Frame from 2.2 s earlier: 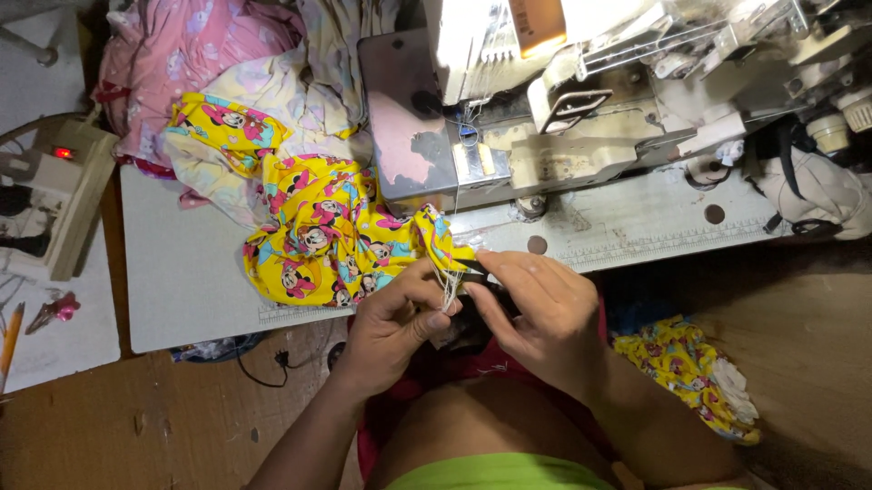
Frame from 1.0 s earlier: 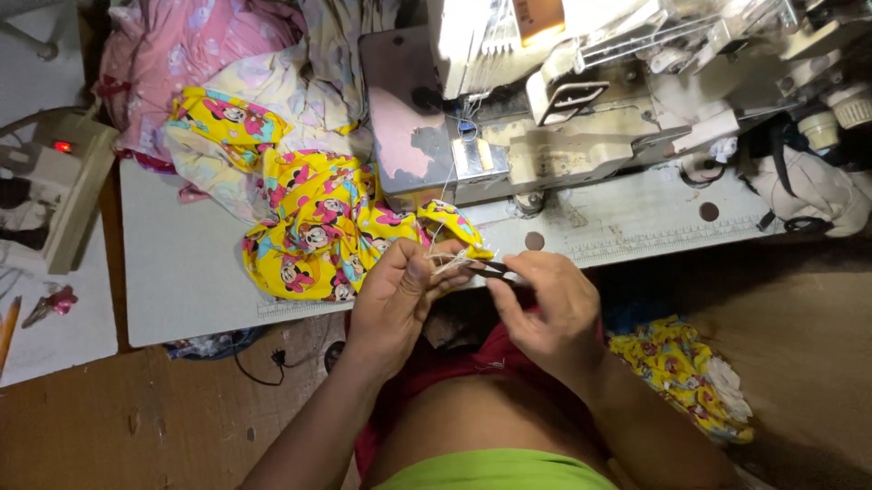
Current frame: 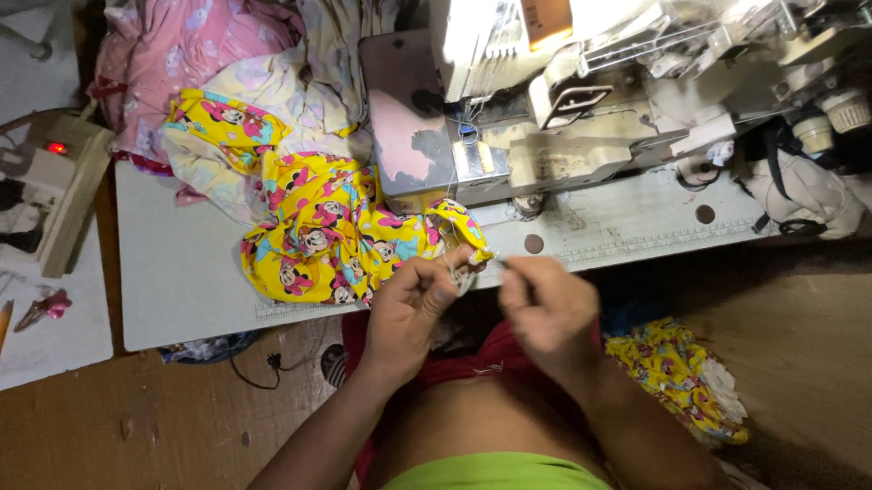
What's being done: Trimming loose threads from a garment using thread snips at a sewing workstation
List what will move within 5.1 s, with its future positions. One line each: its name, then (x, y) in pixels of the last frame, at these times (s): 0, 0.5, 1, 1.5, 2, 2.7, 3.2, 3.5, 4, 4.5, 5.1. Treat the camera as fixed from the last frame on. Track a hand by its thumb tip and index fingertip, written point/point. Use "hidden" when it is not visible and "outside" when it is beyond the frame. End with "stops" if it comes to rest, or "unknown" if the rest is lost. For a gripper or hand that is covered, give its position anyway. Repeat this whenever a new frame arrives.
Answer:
yellow Minnie Mouse print garment: (343, 234) (337, 233) (317, 237) (333, 233) (329, 236) (327, 237) (324, 238) (336, 243) (348, 243) stops
red-handled thread snips: (504, 265) (628, 204) (628, 204) (628, 204) (628, 204) (628, 204) (628, 204) (628, 204) (628, 204) (616, 224) (505, 294)
left hand: (449, 281)/(450, 289) (447, 282)/(429, 250) (402, 280)/(417, 235) (419, 281)/(417, 226) (425, 295)/(426, 219) (418, 284)/(422, 228) (407, 269)/(424, 227) (432, 291)/(433, 242) (467, 321)/(471, 312) (447, 332)/(446, 324) (454, 338)/(454, 329)
right hand: (502, 272)/(506, 264) (527, 247)/(517, 236) (434, 294)/(417, 256) (477, 251)/(474, 262) (499, 221)/(492, 233) (434, 294)/(435, 286) (501, 268)/(503, 275) (440, 296)/(439, 289) (527, 301)/(526, 294) (631, 229)/(620, 218) (504, 301)/(499, 288)

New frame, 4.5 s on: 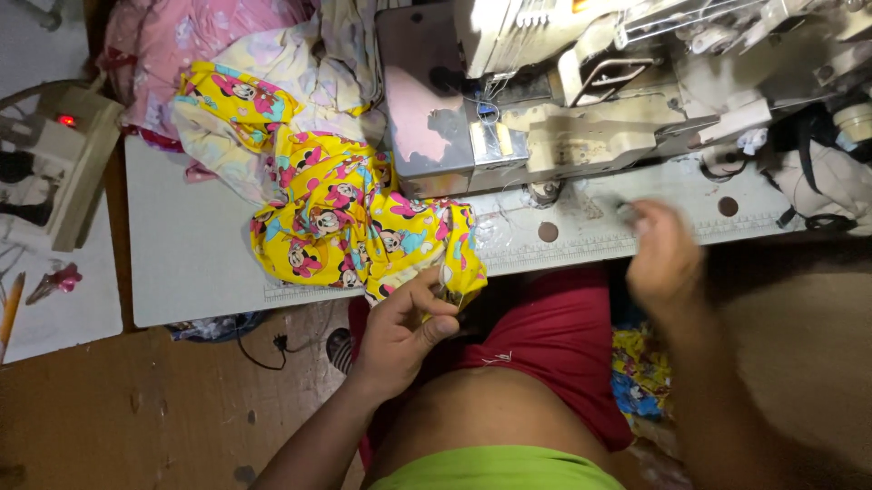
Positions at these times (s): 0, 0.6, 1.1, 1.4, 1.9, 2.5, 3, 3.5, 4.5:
red-handled thread snips: (631, 215) (515, 282) (535, 284) (562, 282) (543, 283) (523, 310) (510, 306) (506, 310) (523, 251)
left hand: (454, 319)/(453, 311) (460, 326)/(460, 316) (454, 319)/(451, 313) (444, 313)/(438, 298) (453, 310)/(445, 274) (443, 316)/(433, 265) (454, 320)/(440, 262) (453, 325)/(444, 267) (422, 269)/(426, 229)
right hand: (646, 221)/(635, 209) (513, 289)/(508, 276) (495, 268)/(488, 264) (529, 264)/(520, 270) (509, 267)/(502, 268) (507, 318)/(509, 298) (493, 312)/(494, 296) (492, 313)/(494, 299) (480, 268)/(479, 264)

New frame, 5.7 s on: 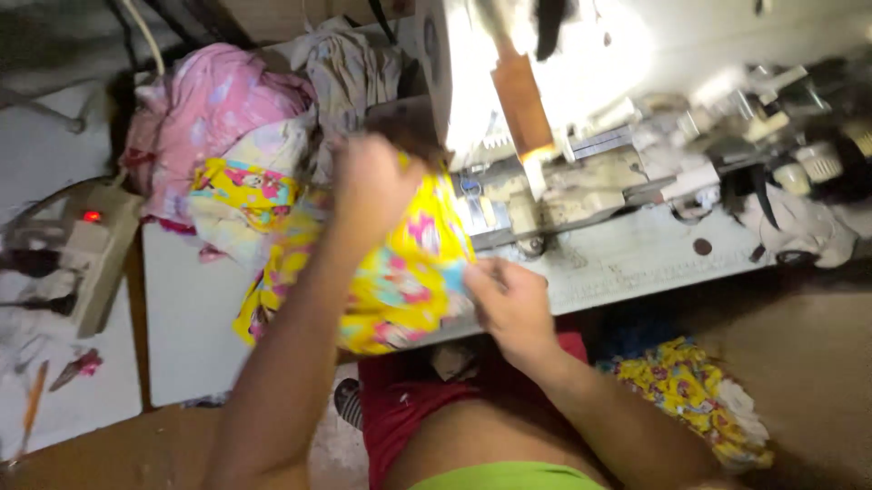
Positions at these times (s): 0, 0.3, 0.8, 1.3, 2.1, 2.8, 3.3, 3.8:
yellow Minnie Mouse print garment: (375, 265) (379, 265) (384, 267) (390, 254) stops
red-handled thread snips: (524, 277) (524, 269) (551, 262) (527, 266) (519, 273) (512, 289) (513, 280) (507, 247)
left hand: (417, 165)/(392, 171) (440, 172)/(426, 176) (444, 164)/(431, 149) (441, 162)/(444, 86) (442, 160)/(441, 76) (439, 143)/(436, 71) (443, 150)/(427, 73) (445, 139)/(432, 65)
right hand: (466, 267)/(465, 272) (491, 273)/(491, 279) (515, 265)/(507, 268) (493, 264)/(489, 276) (488, 271)/(489, 277) (480, 288)/(477, 287) (481, 280)/(476, 278) (479, 248)/(469, 263)

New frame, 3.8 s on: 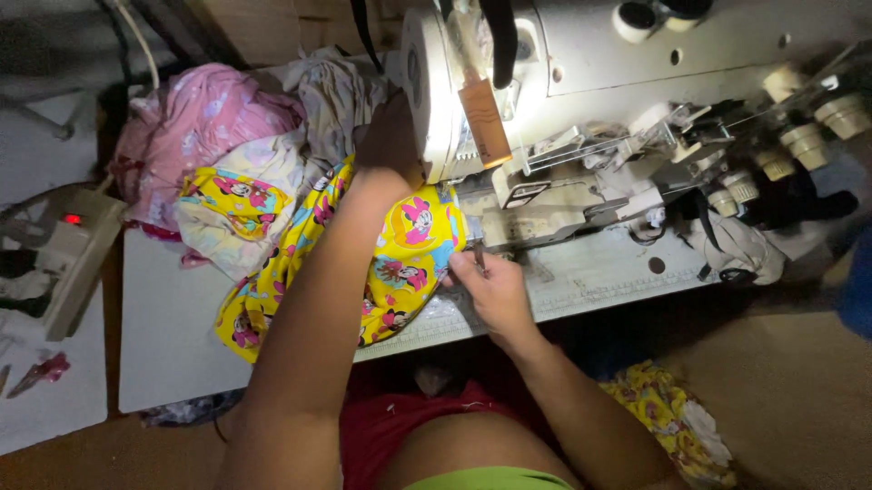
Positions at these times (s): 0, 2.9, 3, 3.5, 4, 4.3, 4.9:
yellow Minnie Mouse print garment: (368, 261) (329, 217) (325, 253) (299, 291) (293, 293) (295, 294) (299, 301)
red-handled thread snips: (480, 259) hidden (560, 332) (424, 268) (424, 274) (431, 265) (465, 288)
left hand: (425, 161)/(415, 95) (276, 85)/(294, 80) (306, 163)/(313, 162) (325, 271)/(335, 251) (380, 288)/(356, 253) (380, 284)/(361, 255) (343, 295)/(358, 268)
right hand: (453, 259)/(444, 274) (593, 334)/(594, 308) (540, 344)/(544, 304) (417, 277)/(420, 256) (409, 278)/(415, 262) (426, 278)/(424, 268) (429, 300)/(438, 263)

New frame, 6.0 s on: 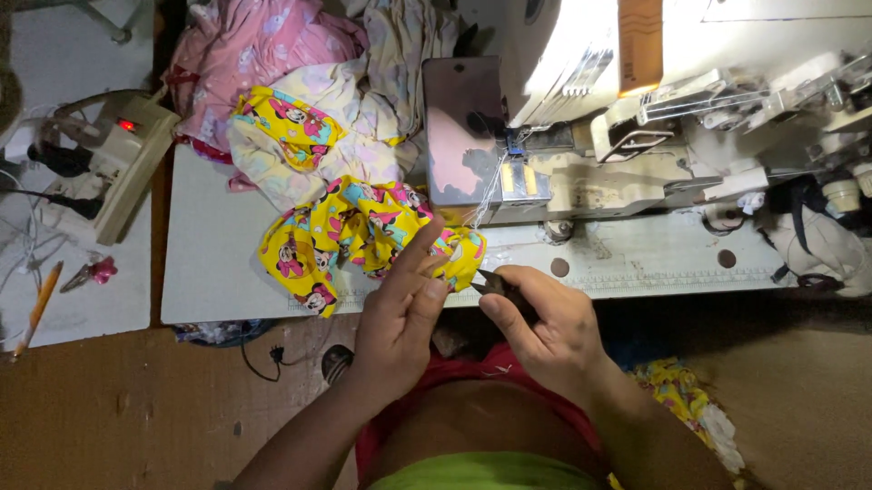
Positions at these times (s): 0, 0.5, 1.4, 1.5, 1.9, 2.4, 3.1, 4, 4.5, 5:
yellow Minnie Mouse print garment: (362, 241) (365, 241) (366, 242) (367, 241) (367, 243) (373, 242) (373, 246) (377, 245) stops
red-handled thread snips: (503, 289) (507, 286) (510, 306) (508, 306) (517, 304) (536, 325) (550, 283) (521, 323) (548, 296) (512, 298)
left hand: (434, 289)/(455, 280) (442, 294)/(450, 258) (441, 277)/(448, 217) (443, 278)/(451, 217) (448, 285)/(462, 224) (449, 317)/(441, 320) (451, 305)/(435, 318) (467, 319)/(453, 326) (471, 316)/(508, 308) (467, 316)/(501, 275)
right hand: (487, 293)/(486, 282) (493, 290)/(493, 284) (491, 319)/(507, 295) (491, 321)/(507, 300) (497, 306)/(506, 300) (488, 330)/(496, 324) (516, 274)/(513, 285) (481, 316)/(481, 313) (511, 287)/(512, 288) (482, 300)/(478, 300)

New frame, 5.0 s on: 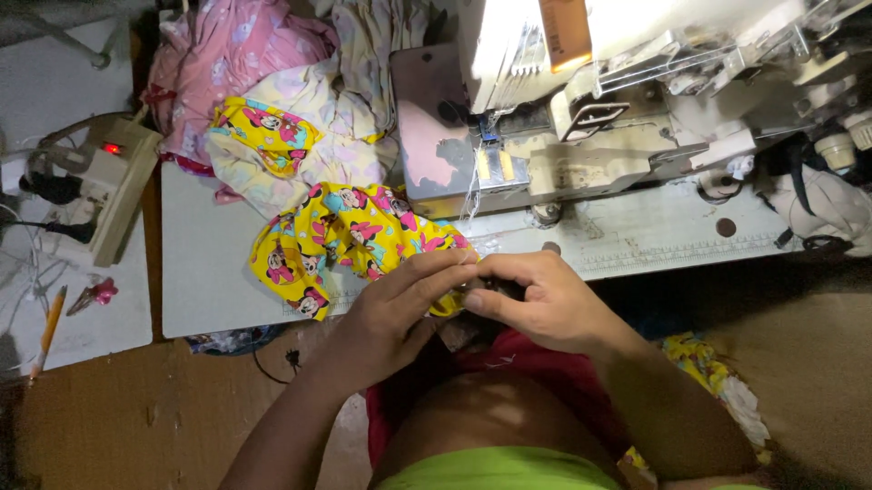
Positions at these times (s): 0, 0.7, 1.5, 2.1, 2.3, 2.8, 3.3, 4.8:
yellow Minnie Mouse print garment: (354, 244) (353, 243) (360, 250) (359, 250) (366, 245) (384, 251) (374, 260) (363, 260)
red-handled thread snips: (496, 287) (516, 280) (494, 327) (510, 290) (531, 280) (519, 305) (509, 320) (515, 298)
left hand: (451, 309)/(478, 265) (413, 267)/(418, 233) (416, 272)/(422, 244) (451, 293)/(453, 263) (419, 278)/(424, 266) (333, 266)/(333, 242) (430, 334)/(444, 322) (412, 285)/(403, 264)
right hand: (465, 292)/(463, 291) (482, 276)/(485, 287) (464, 295)/(473, 265) (467, 289)/(477, 286) (481, 281)/(494, 282) (469, 304)/(486, 299) (485, 306)/(495, 304) (481, 282)/(473, 293)

